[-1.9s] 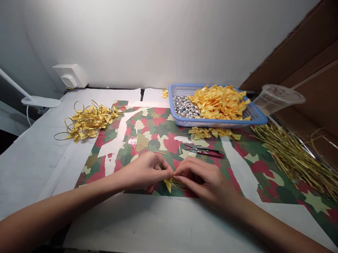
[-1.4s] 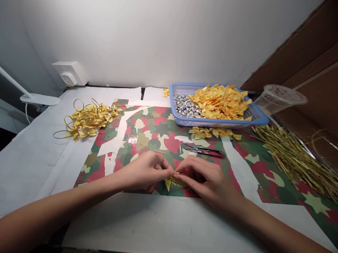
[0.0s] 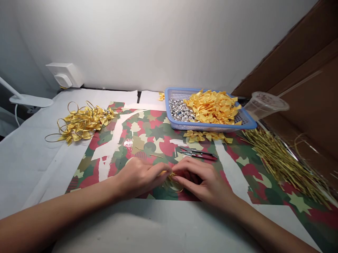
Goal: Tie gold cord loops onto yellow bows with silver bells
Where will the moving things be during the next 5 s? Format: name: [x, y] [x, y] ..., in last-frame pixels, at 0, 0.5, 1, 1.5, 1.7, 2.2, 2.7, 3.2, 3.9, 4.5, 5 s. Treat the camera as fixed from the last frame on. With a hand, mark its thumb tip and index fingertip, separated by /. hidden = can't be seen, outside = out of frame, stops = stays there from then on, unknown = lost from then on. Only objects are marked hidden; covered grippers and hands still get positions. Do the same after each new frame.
yellow bow with gold cord loop and silver bell: [170, 178] [169, 174] [173, 171] [172, 172] [168, 173] [168, 181] [161, 182] [159, 187] [161, 186] [165, 190] [159, 183]
left hand: [162, 170]/[164, 173] [161, 167]/[163, 169] [162, 172]/[163, 166] [167, 165]/[163, 168] [168, 169]/[165, 170] [169, 170]/[162, 173] [167, 164]/[157, 178] [168, 163]/[154, 179] [162, 173]/[160, 182] [166, 172]/[156, 185] [160, 163]/[154, 174]
right hand: [176, 175]/[172, 178] [176, 174]/[171, 172] [181, 167]/[177, 161] [182, 166]/[178, 161] [173, 175]/[170, 170] [173, 172]/[172, 179] [169, 178]/[170, 185] [165, 179]/[165, 184] [170, 177]/[169, 184] [167, 181]/[165, 185] [169, 176]/[168, 184]

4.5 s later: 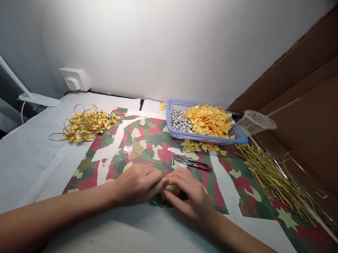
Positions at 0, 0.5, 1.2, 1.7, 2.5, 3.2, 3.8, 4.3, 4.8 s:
yellow bow with gold cord loop and silver bell: [162, 195] [157, 187] [162, 196] [160, 196] [160, 187] [161, 191] [163, 196] hidden hidden
left hand: [164, 177]/[154, 189] [159, 168]/[152, 179] [158, 182]/[155, 192] [162, 183]/[151, 191] [166, 193]/[164, 180] [166, 185]/[164, 187] [164, 186]/[162, 192] stops
right hand: [164, 186]/[162, 190] [166, 182]/[165, 190] [163, 188]/[162, 192] [166, 191]/[164, 190] [167, 182]/[165, 188] [171, 181]/[170, 186] [172, 194]/[174, 203] [165, 186]/[172, 204] [165, 193]/[173, 205]

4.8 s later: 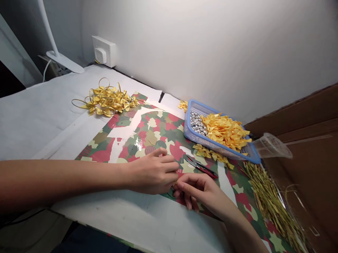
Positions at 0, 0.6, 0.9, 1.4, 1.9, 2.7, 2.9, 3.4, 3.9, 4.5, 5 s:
left hand: [175, 177]/[169, 180] [175, 181]/[172, 185] [176, 179]/[168, 181] [179, 184]/[168, 183] [178, 181]/[170, 181] [173, 183]/[169, 182] [174, 182]/[171, 182] [176, 178]/[169, 180] [177, 184]/[173, 184] [178, 176]/[168, 180] [175, 177]/[164, 180]
right hand: [175, 182]/[177, 195] [175, 189]/[180, 198] [177, 187]/[181, 198] [178, 183]/[180, 199] [176, 189]/[182, 199] [173, 189]/[183, 201] [174, 188]/[183, 203] [178, 189]/[176, 197] [182, 186]/[176, 189] [184, 178]/[180, 193] [177, 182]/[177, 192]

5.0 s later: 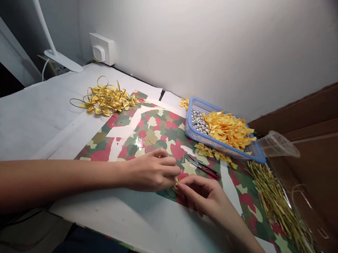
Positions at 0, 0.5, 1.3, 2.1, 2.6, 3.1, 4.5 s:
yellow bow with gold cord loop and silver bell: [176, 184] [169, 181] [172, 181] [176, 182] [171, 181] stops
left hand: [175, 177]/[165, 180] [176, 181]/[174, 184] [177, 176]/[168, 181] [176, 179]/[169, 182] [176, 178]/[170, 185] [178, 180]/[175, 182] [178, 176]/[169, 183]
right hand: [177, 183]/[177, 193] [188, 187]/[179, 186] [185, 177]/[182, 188] [178, 181]/[179, 194] [186, 186]/[174, 182] [187, 182]/[180, 182] [186, 184]/[177, 183]

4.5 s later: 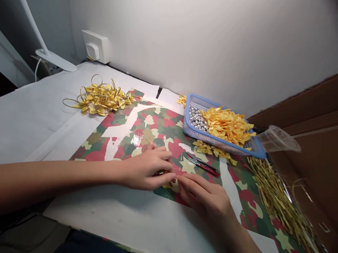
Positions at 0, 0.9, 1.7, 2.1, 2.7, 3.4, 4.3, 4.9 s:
yellow bow with gold cord loop and silver bell: [168, 180] [165, 172] [167, 171] stops
left hand: [175, 175]/[166, 183] [175, 166]/[170, 171] [175, 167]/[170, 172] [174, 161]/[169, 165] [174, 164]/[172, 167] [172, 166]/[171, 170] [173, 163]/[170, 166] [172, 161]/[165, 165]
right hand: [184, 183]/[174, 183] [177, 196]/[170, 199] [180, 171]/[173, 170] [180, 167]/[176, 169] [180, 169]/[175, 169] [181, 169]/[174, 168] [181, 168]/[176, 169] [180, 166]/[176, 170]

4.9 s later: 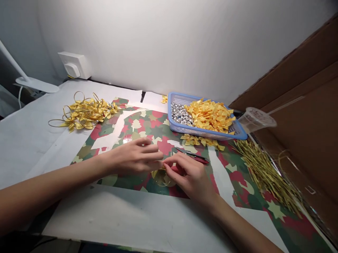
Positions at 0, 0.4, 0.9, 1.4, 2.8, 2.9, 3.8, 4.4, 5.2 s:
yellow bow with gold cord loop and silver bell: [158, 173] [157, 181] [160, 174] [164, 168] [157, 173] [157, 172] [154, 169] [151, 167] [153, 173]
left hand: [158, 161]/[155, 166] [161, 168]/[152, 171] [165, 172]/[151, 182] [159, 175]/[153, 179] [155, 173]/[153, 178] [154, 173]/[155, 178] [153, 169]/[152, 175] [147, 168]/[150, 170] [144, 172]/[145, 176]
right hand: [168, 164]/[165, 168] [167, 169]/[165, 176] [169, 172]/[165, 173] [167, 169]/[164, 168] [167, 175]/[163, 184] [167, 175]/[163, 184] [162, 174]/[159, 175] [159, 168]/[154, 169] [159, 168]/[153, 161]

